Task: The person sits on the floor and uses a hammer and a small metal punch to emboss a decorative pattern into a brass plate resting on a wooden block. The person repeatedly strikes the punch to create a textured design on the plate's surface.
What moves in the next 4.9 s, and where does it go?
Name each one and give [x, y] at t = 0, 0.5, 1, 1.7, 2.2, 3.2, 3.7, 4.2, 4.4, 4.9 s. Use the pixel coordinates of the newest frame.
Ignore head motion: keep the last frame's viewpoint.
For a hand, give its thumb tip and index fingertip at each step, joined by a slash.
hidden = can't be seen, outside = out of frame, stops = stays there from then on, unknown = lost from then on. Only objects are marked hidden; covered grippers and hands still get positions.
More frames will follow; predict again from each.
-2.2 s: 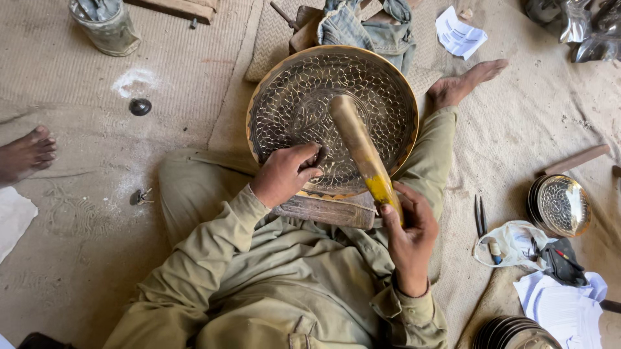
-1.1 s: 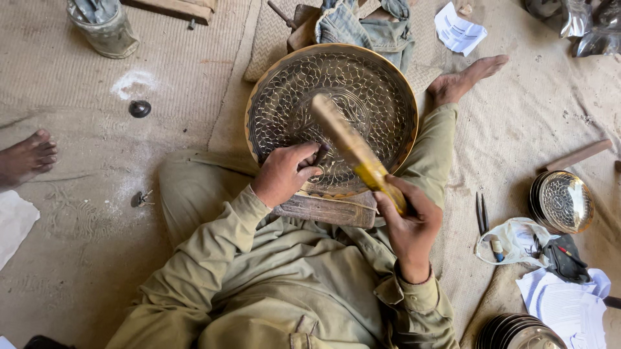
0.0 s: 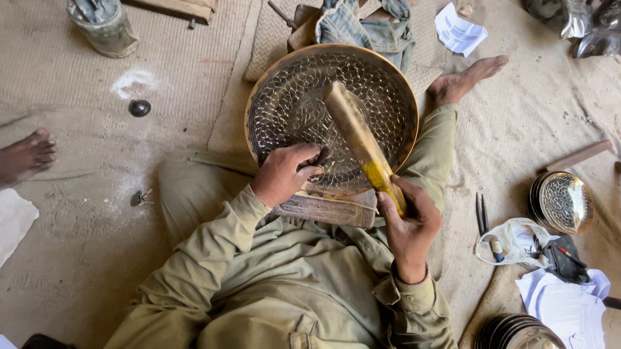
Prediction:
wooden mallet stick with yellow tape: [365, 148] [356, 160] [367, 149] [375, 145] [357, 167] [357, 159] stops
right hand: [383, 191]/[396, 178] [372, 199]/[384, 184] [386, 190]/[397, 175] [388, 190]/[400, 177] [373, 211]/[388, 198] [370, 202]/[383, 188] stops

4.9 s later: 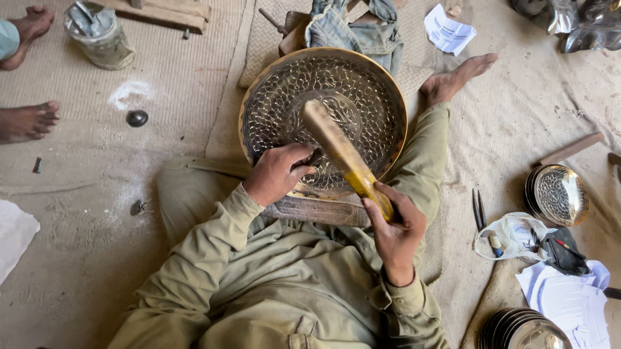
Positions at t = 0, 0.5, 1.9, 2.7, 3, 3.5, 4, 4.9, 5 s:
right hand: [366, 200]/[379, 185] [360, 204]/[373, 190] [381, 205]/[390, 191] [375, 202]/[388, 191] [372, 203]/[382, 188] [371, 204]/[382, 191] [376, 201]/[388, 190] [367, 206]/[378, 194] [374, 202]/[388, 190]

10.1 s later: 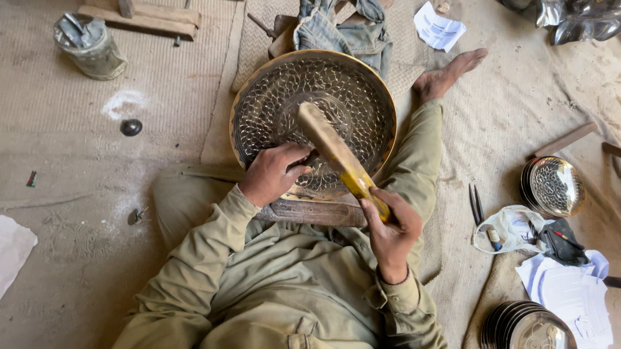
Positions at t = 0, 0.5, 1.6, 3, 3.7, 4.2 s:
wooden mallet stick with yellow tape: [343, 161] [363, 161] [354, 157] [346, 164] [354, 160] [358, 155]
right hand: [363, 201]/[375, 191] [379, 206]/[394, 191] [374, 199]/[385, 184] [363, 203]/[375, 190] [373, 202]/[386, 190] [376, 197]/[389, 186]

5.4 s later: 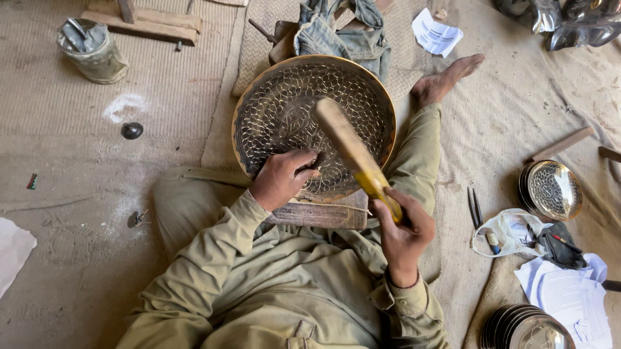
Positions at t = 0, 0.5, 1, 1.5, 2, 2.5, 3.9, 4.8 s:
wooden mallet stick with yellow tape: [358, 160] [361, 158] [350, 165] [356, 162] [375, 169] [375, 150] [353, 159] [356, 161]
small metal punch: [319, 160] [319, 160] [318, 159] [318, 161] [282, 152] [277, 159] [320, 153] [321, 155]
left hand: [319, 173]/[318, 152] [319, 174]/[320, 152] [318, 174]/[316, 154] [315, 173]/[316, 157] [294, 158]/[288, 148] [292, 170]/[286, 156] [323, 164]/[319, 150] [323, 167]/[323, 148]
right hand: [377, 200]/[390, 188] [377, 201]/[390, 189] [367, 203]/[376, 192] [374, 200]/[385, 188] [386, 214]/[404, 200] [366, 187]/[379, 177] [375, 190]/[382, 171] [379, 192]/[382, 179]

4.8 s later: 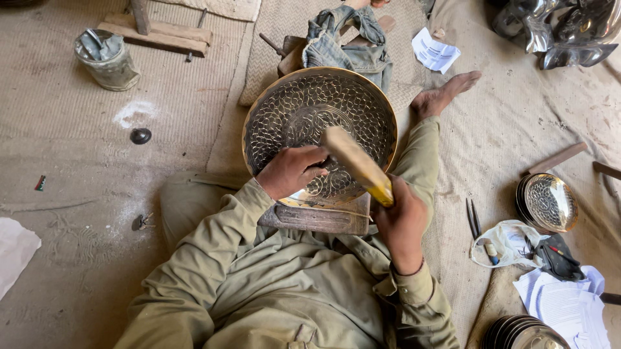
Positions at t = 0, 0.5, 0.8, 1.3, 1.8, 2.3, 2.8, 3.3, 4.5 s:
wooden mallet stick with yellow tape: [361, 168] [358, 167] [370, 170] [358, 169] [363, 174] [360, 182] [354, 174] [347, 170] [346, 166]
left hand: [328, 172]/[329, 155] [329, 174]/[328, 160] [327, 176]/[330, 157] [328, 175]/[331, 160] [327, 175]/[331, 162] [326, 177]/[330, 167] [320, 171]/[316, 154] [319, 170]/[317, 155] [321, 169]/[319, 157]
right hand: [383, 198]/[386, 185] [382, 199]/[387, 188] [382, 201]/[385, 189] [380, 205]/[386, 193] [380, 206]/[387, 198] [385, 216]/[387, 207] [366, 219]/[380, 190] [360, 210]/[373, 192] [362, 206]/[375, 190]

